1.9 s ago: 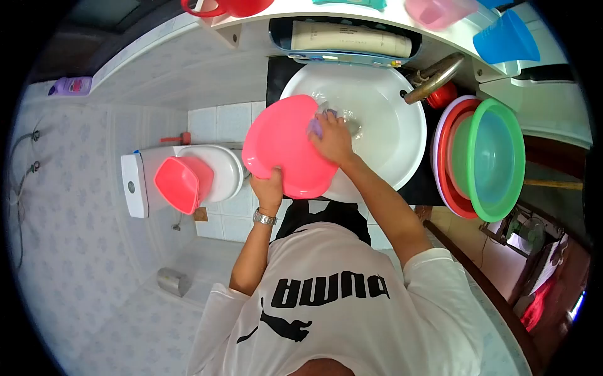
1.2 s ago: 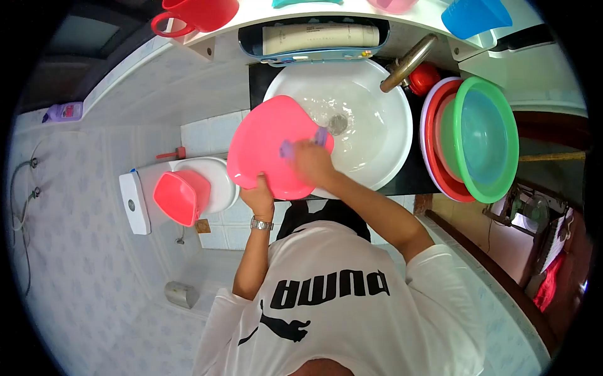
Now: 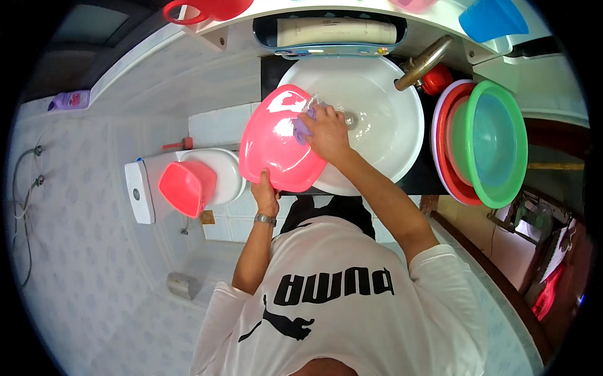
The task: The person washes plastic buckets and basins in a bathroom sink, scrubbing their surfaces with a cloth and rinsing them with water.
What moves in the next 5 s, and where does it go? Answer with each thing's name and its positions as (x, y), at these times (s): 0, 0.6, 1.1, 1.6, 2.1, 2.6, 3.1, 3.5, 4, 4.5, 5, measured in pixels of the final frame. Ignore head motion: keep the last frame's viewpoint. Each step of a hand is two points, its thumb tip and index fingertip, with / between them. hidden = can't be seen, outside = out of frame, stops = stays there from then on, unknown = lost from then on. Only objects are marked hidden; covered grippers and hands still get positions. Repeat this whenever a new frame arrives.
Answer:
pink square plastic basin: (282, 140) (278, 143) (305, 146) (291, 135) (299, 139) (301, 138) (280, 143) (284, 149) (293, 154) (294, 149) (289, 156)
purple cleaning cloth: (304, 126) (300, 127) (279, 151) (264, 108) (288, 87) (316, 89) (294, 132) (300, 105) (298, 97) (313, 149) (279, 166)
left hand: (265, 170)/(267, 169) (257, 143)/(241, 145) (268, 154)/(276, 161) (280, 150)/(277, 150) (289, 159)/(285, 157) (289, 160)/(286, 158) (271, 163)/(267, 157) (267, 167)/(264, 159) (277, 171)/(274, 163) (274, 167)/(273, 162) (258, 173)/(261, 164)
right hand: (309, 132)/(303, 116) (305, 140)/(293, 128) (279, 167)/(273, 143) (261, 114)/(263, 96) (285, 94)/(283, 81) (319, 91)/(317, 84) (299, 140)/(296, 124) (307, 112)/(303, 102) (306, 104)/(300, 95) (312, 168)/(310, 152) (349, 137)/(354, 126)

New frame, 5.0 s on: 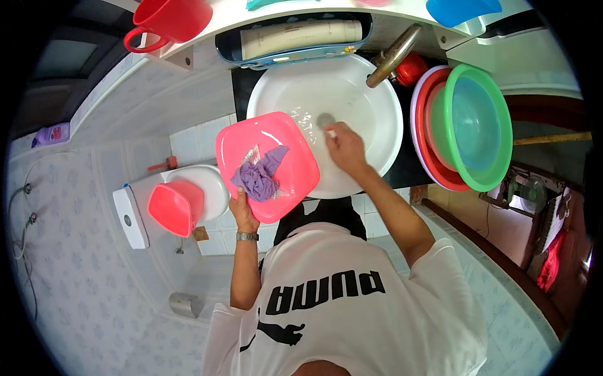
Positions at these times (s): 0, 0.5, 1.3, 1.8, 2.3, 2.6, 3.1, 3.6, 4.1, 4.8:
right hand: (324, 139)/(327, 128) (329, 144)/(326, 139) (332, 136)/(330, 136) (333, 137)/(332, 137) (329, 140)/(328, 137) (328, 142)/(327, 139) (327, 141)/(327, 136) (320, 143)/(320, 141) (330, 170)/(332, 163) (363, 156)/(362, 146)

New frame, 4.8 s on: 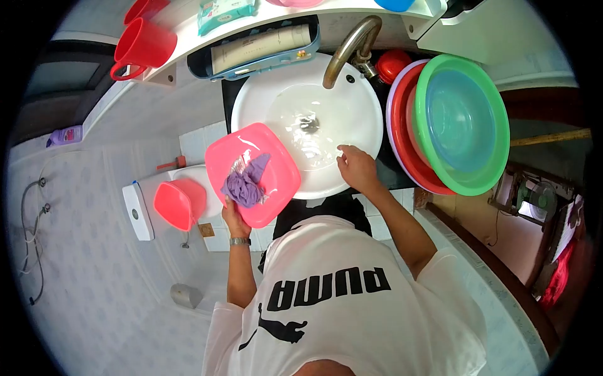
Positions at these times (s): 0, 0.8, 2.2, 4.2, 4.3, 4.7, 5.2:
right hand: (340, 159)/(341, 149) (340, 179)/(343, 167) (350, 153)/(351, 144) unknown

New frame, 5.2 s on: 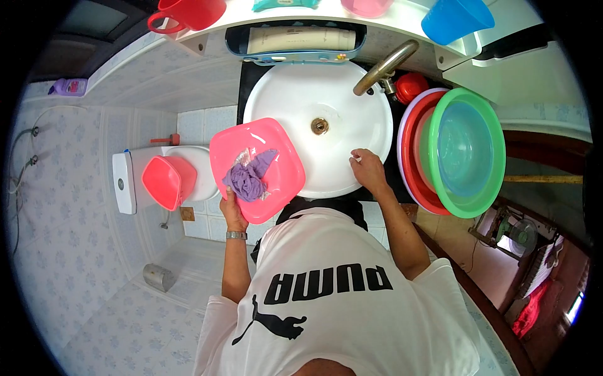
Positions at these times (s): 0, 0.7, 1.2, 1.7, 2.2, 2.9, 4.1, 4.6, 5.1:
pink square plastic basin: (257, 168) (258, 169) (258, 169) (259, 168) (270, 156) (306, 137) (312, 134) stops
purple cleaning cloth: (248, 177) (248, 177) (248, 177) (248, 177) (248, 177) (248, 177) (248, 177) (248, 177) (309, 134)
right hand: (352, 160)/(354, 154) (350, 158)/(352, 153) (351, 159)/(353, 153) (347, 158)/(349, 152) (302, 162)/(307, 137) (374, 94)/(395, 91) (383, 94)/(397, 93) (378, 98)/(393, 94) (317, 143)/(318, 114)

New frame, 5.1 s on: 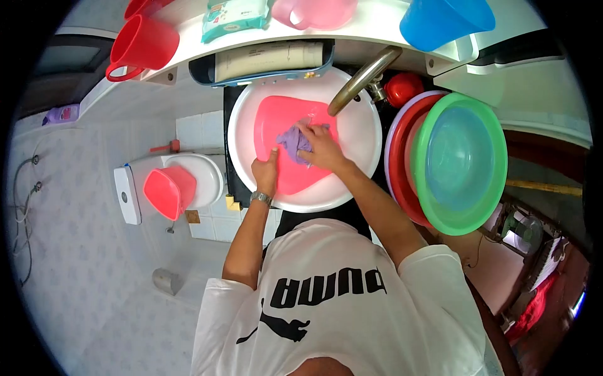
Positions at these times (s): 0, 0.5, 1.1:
purple cleaning cloth: (296, 143) (290, 125) (271, 104)
left hand: (276, 148)/(277, 155) (263, 144)/(272, 150) (260, 139)/(269, 154)
right hand: (302, 154)/(300, 123) (293, 143)/(286, 120) (278, 122)/(282, 99)

